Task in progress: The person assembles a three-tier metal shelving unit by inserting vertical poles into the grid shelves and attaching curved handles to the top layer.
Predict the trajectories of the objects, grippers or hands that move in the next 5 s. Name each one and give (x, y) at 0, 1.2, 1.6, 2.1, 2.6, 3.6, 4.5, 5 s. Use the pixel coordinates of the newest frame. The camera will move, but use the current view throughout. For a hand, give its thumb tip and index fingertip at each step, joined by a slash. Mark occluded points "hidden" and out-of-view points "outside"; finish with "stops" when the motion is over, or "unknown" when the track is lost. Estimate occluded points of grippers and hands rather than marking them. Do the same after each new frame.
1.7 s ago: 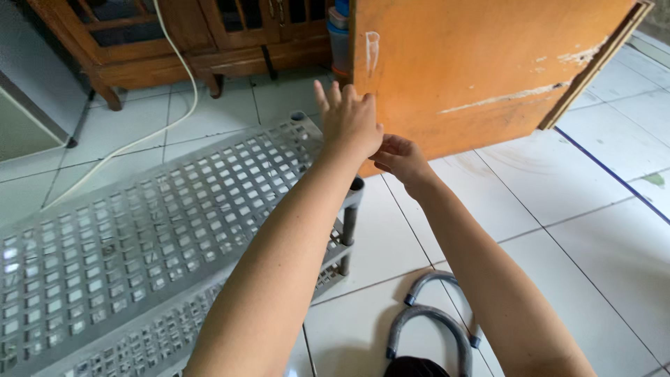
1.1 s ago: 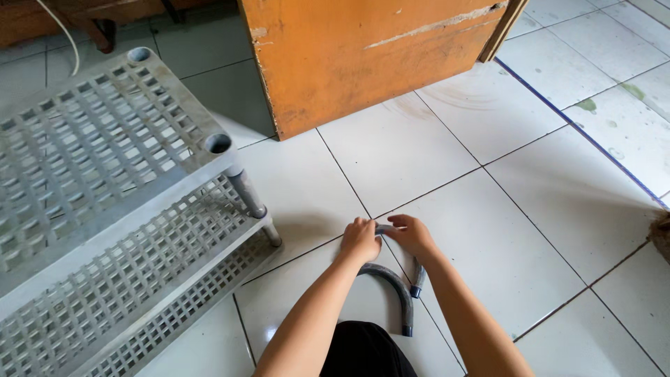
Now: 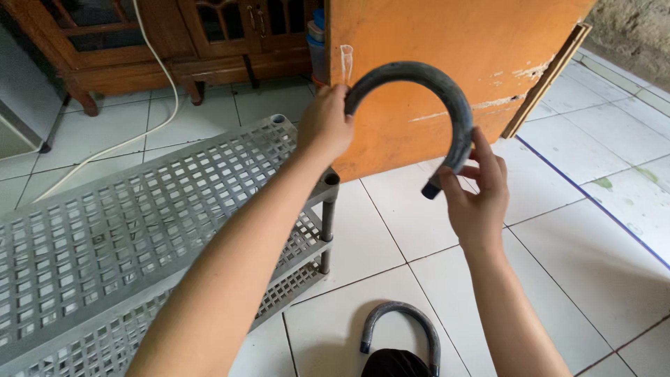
curved gray handle: (424, 74) (272, 75) (274, 79) outside stops
curved gray handle: (406, 308) (406, 308) (406, 308) (406, 308) (392, 312) outside outside outside
left hand: (347, 115)/(346, 96) (267, 112)/(263, 92) (268, 114)/(250, 79) (368, 215)/(376, 192) (367, 334)/(353, 312) outside outside outside
right hand: (445, 173)/(475, 132) (317, 158)/(334, 110) (315, 164)/(335, 117) (379, 222)/(388, 222) (420, 343)/(437, 337) (165, 311)/(165, 273) outside outside

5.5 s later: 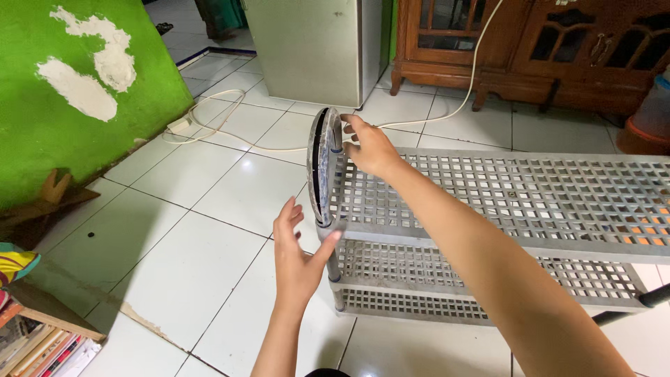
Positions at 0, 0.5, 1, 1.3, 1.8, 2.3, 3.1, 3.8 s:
curved gray handle: (322, 152) (322, 152) (322, 152) (326, 153) (323, 149) (324, 145) (539, 46) outside
left hand: (330, 235)/(291, 205) (360, 290)/(326, 282) (330, 220)/(305, 198) (332, 218)/(318, 205) (327, 214)/(315, 201) (323, 208)/(309, 192) (457, 149)/(445, 121) outside
right hand: (347, 147)/(344, 119) (423, 159)/(417, 138) (353, 153)/(358, 127) (337, 146)/(344, 133) (335, 141)/(344, 132) (340, 133)/(348, 123) (565, 112)/(580, 92) outside

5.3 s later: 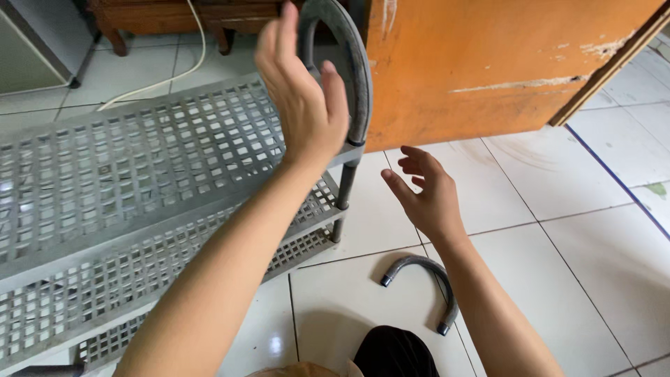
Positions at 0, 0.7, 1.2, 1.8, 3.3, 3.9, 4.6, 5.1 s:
curved gray handle: (348, 37) (349, 11) (497, 51) (409, 269) (381, 289) stops
gray pole with blue ends: (345, 186) (345, 186) (345, 186) (345, 186) (341, 182) (344, 170) (338, 188) (338, 188)
left hand: (331, 75)/(296, 31) (310, 33)/(299, 18) (411, 84)/(400, 67) (362, 296)/(359, 291) (291, 155)/(299, 159) (351, 200)/(354, 193) (316, 75)/(291, 74) (317, 69)/(299, 81)
right hand: (386, 173)/(405, 150) (351, 122)/(363, 112) (490, 150)/(507, 142) (429, 309)/(437, 308) (332, 182)/(340, 171) (345, 197)/(346, 167) (320, 134)/(316, 119) (324, 138)/(320, 121)

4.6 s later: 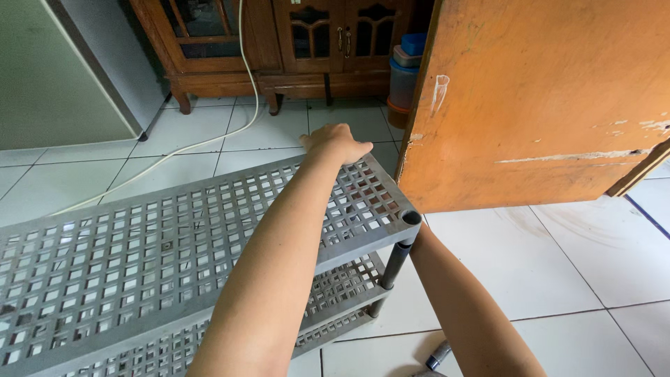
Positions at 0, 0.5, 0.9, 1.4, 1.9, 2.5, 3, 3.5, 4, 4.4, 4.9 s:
gray grid shelf: (188, 249) (191, 250) (180, 250) (31, 330) (31, 330) (49, 307) (7, 330) (87, 288) (116, 273) (106, 275) (136, 268)
left hand: (371, 148)/(345, 144) (373, 143)/(353, 151) (373, 135)/(341, 125) (260, 116)/(226, 103) outside outside outside outside outside outside outside
right hand: (368, 200)/(363, 184) (371, 203)/(367, 185) (399, 182)/(400, 162) (354, 120)/(355, 86) outside outside outside outside outside outside outside

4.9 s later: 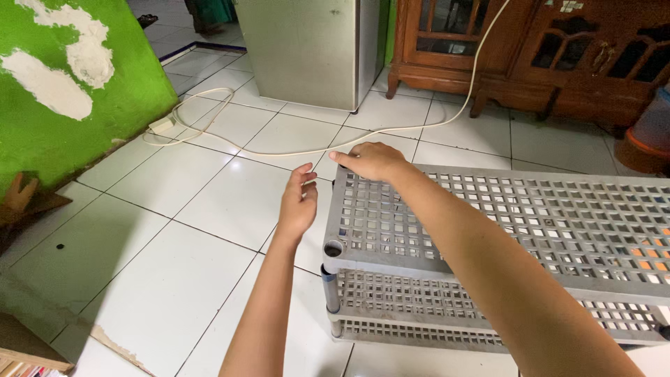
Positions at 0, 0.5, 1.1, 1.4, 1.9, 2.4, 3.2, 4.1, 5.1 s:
gray grid shelf: (508, 225) (532, 224) (519, 228) (634, 208) outside outside outside outside outside
left hand: (311, 188)/(310, 165) (509, 264)/(510, 214) (520, 273)/(579, 260) (598, 253)/outside outside outside outside outside (668, 354)/outside
right hand: (332, 156)/(354, 161) (475, 153)/(483, 156) (562, 155)/(559, 165) outside outside outside outside outside outside

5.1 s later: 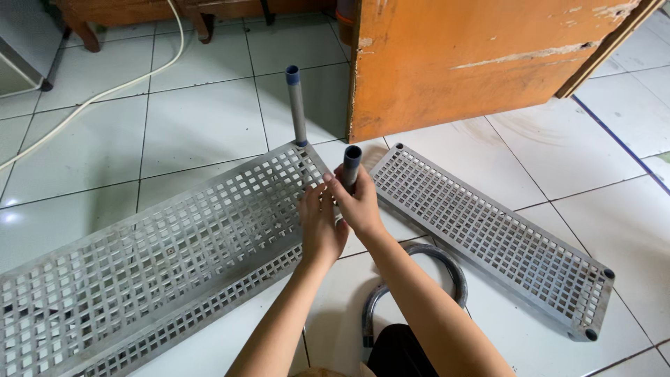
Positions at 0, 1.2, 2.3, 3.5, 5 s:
gray pole with blue ends: (350, 173) (352, 144) (379, 259) (371, 279) (371, 279)
gray pole with blue ends: (296, 106) (296, 106) (296, 106) (298, 107) (371, 258)
left hand: (342, 221)/(330, 186) (340, 222)/(338, 197) (366, 293)/(364, 273) (314, 187)/(288, 147) (360, 294)/(357, 270)
right hand: (325, 176)/(336, 175) (330, 142)/(341, 149) (371, 255)/(385, 241) (277, 93)/(284, 109) (368, 246)/(379, 235)

